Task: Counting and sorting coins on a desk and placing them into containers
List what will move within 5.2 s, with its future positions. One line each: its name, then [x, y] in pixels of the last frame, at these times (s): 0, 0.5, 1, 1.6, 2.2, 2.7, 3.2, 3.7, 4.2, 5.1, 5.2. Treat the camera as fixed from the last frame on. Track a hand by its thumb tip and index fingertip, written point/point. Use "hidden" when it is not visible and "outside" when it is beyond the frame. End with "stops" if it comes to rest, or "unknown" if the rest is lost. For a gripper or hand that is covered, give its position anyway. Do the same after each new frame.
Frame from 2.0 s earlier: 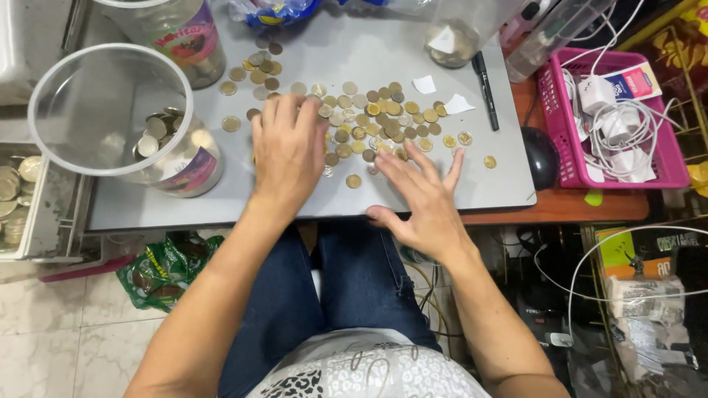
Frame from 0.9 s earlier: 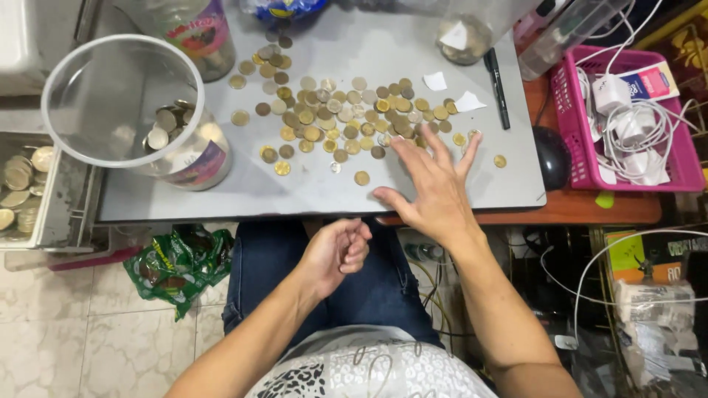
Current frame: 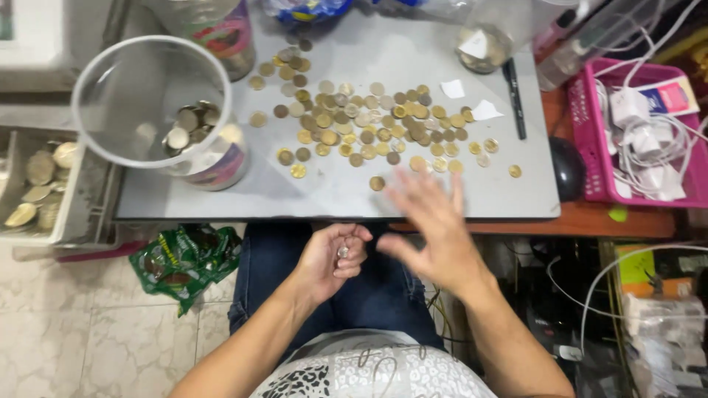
pile of mixed coins: [365, 122] [370, 123] [365, 121] [365, 121] [353, 116] [338, 117] [351, 116] [357, 118] [371, 118] [380, 119] [379, 121]
handful of silver coins: [343, 252] [346, 255] [358, 254] [360, 253] [349, 255] [343, 254] [334, 254] [330, 254] [325, 257] [312, 259] [310, 258]
left hand: [353, 225]/[367, 235] [359, 227]/[374, 239] [371, 227]/[386, 237] [373, 228]/[387, 237] [363, 227]/[378, 236] [356, 227]/[371, 233] [346, 226]/[360, 232] [342, 225]/[357, 231] [339, 226]/[353, 234] [325, 225]/[338, 233] [323, 226]/[337, 232]
right hand: [373, 243]/[381, 189] [378, 182]/[397, 126] [424, 191]/[439, 158] [409, 202]/[428, 172] [354, 194]/[348, 169] [340, 163]/[329, 122] [352, 173]/[355, 123] [337, 222]/[332, 179] [308, 152]/[308, 94] [253, 149]/[248, 110] [248, 156]/[245, 122]

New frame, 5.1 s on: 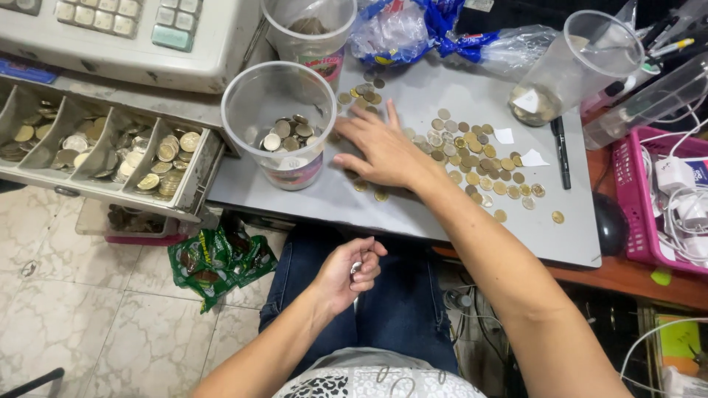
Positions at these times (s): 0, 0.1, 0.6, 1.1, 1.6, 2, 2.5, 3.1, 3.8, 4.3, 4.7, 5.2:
pile of mixed coins: [442, 149] [441, 151] [442, 152] [450, 146] [446, 142] [428, 147] [441, 152] [445, 148] [439, 155] stops
handful of silver coins: [356, 268] [354, 267] [343, 264] [340, 261] [339, 261] [341, 267] [342, 271] [340, 269] [333, 263] [346, 259] stops
left hand: [373, 239]/[384, 247] [371, 239]/[382, 246] [358, 235]/[371, 240] [354, 233]/[367, 242] [352, 233]/[365, 241] [358, 235]/[371, 243] [359, 237]/[371, 246] [356, 236]/[367, 244] [346, 235]/[359, 241] [356, 237]/[369, 246] stops
right hand: [329, 160]/[328, 127] [323, 164]/[323, 137] [338, 182]/[322, 161] [364, 134]/[360, 110] [373, 147]/[367, 112] [403, 203]/[396, 166] [365, 208]/[360, 164] [369, 172]/[380, 147] [338, 220]/[340, 190] [377, 219]/[385, 175] [396, 194]/[417, 158] [412, 215]/[426, 174]

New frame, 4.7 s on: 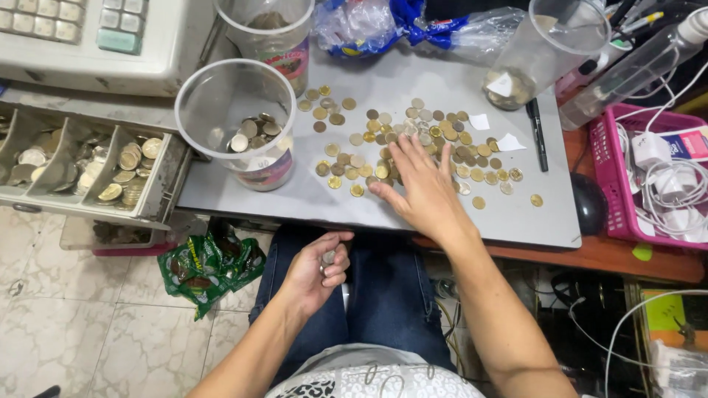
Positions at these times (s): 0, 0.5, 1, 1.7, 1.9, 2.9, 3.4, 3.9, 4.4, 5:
handful of silver coins: [326, 261] [329, 259] [332, 260] [333, 259] [337, 258] [338, 273] [344, 241] [343, 240] [349, 242] [348, 243]
left hand: [339, 239]/[350, 235] [337, 235]/[350, 236] [340, 234]/[353, 238] [341, 234]/[354, 237] [345, 233]/[358, 237] [336, 237]/[359, 245] [287, 204]/[354, 187] [289, 209]/[362, 189] [281, 211]/[366, 185] [281, 212]/[365, 187]
right hand: [368, 186]/[390, 148] [385, 205]/[399, 164] [359, 207]/[371, 160] [373, 194]/[391, 149] [380, 203]/[397, 160] [406, 211]/[411, 195] [343, 300]/[353, 259] [335, 308]/[339, 245] [346, 304]/[353, 252] [342, 296]/[351, 257]

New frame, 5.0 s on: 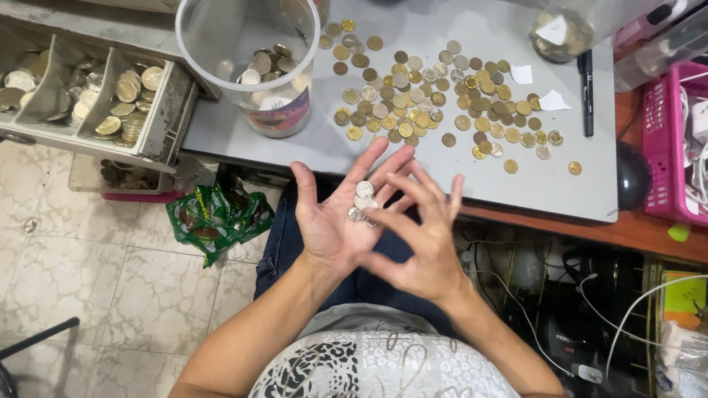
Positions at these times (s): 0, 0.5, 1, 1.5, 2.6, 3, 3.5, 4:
handful of silver coins: [364, 202] [343, 216] hidden hidden hidden hidden hidden hidden
left hand: [292, 164]/[387, 141] [329, 169]/[369, 184] [115, 205]/[152, 190] outside outside [255, 164]/[254, 145] [429, 158]/[436, 153] [438, 164]/[440, 144]
right hand: [354, 257]/[365, 218] [436, 168]/[442, 169] [345, 218]/[341, 204] [322, 245]/[313, 231] [320, 251]/[311, 243] [324, 239]/[321, 231] [445, 206]/[440, 201] [448, 156]/[454, 117]

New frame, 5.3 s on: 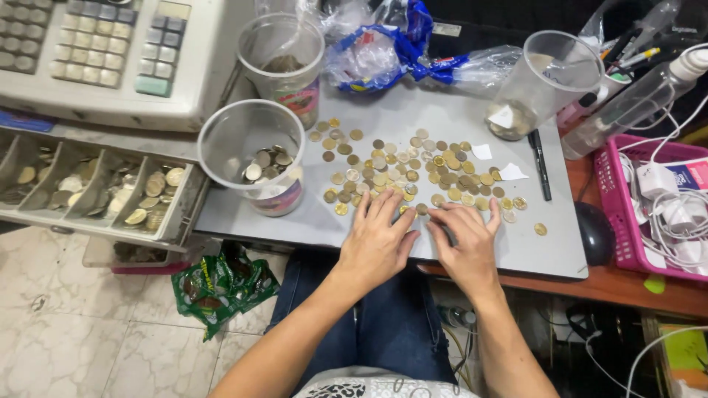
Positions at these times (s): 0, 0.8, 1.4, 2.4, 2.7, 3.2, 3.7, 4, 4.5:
pile of mixed coins: [409, 168] [409, 168] [409, 175] [408, 186] [410, 187] [410, 180] stops
left hand: [418, 234]/[414, 211] [418, 235]/[413, 210] [411, 220]/[379, 159] [408, 213]/[373, 159] [407, 211]/[374, 159] [409, 209]/[374, 162] [409, 208]/[375, 164] [409, 209]/[374, 164] [408, 213]/[379, 167]
right hand: [427, 223]/[428, 212] [427, 221]/[427, 212] [399, 187]/[395, 156] [397, 181]/[389, 165] [397, 186]/[390, 169] [404, 128]/[416, 114] [400, 158]/[403, 145] [403, 149]/[403, 138] [408, 197]/[402, 170]

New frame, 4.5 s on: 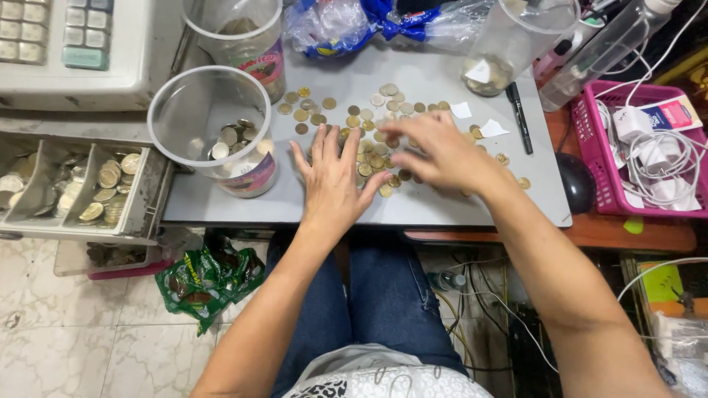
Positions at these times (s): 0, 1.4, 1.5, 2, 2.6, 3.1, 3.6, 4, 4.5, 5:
handful of gold coins: hidden hidden hidden hidden hidden hidden [372, 265] [365, 264] [364, 251] [368, 258]
left hand: [390, 178]/[356, 133] [347, 171]/[342, 165] [346, 169]/[340, 165] [347, 164]/[351, 157] [399, 166]/[388, 159] [375, 232]/[393, 234] stops
right hand: [389, 160]/[380, 133] [362, 103]/[355, 89] [355, 118]/[346, 99] [477, 175]/[486, 153] [427, 220]/[442, 179] [392, 241]/[399, 196] [381, 264]/[394, 212] [364, 262]/[377, 201] [372, 271]/[374, 216] [416, 233]/[442, 195]

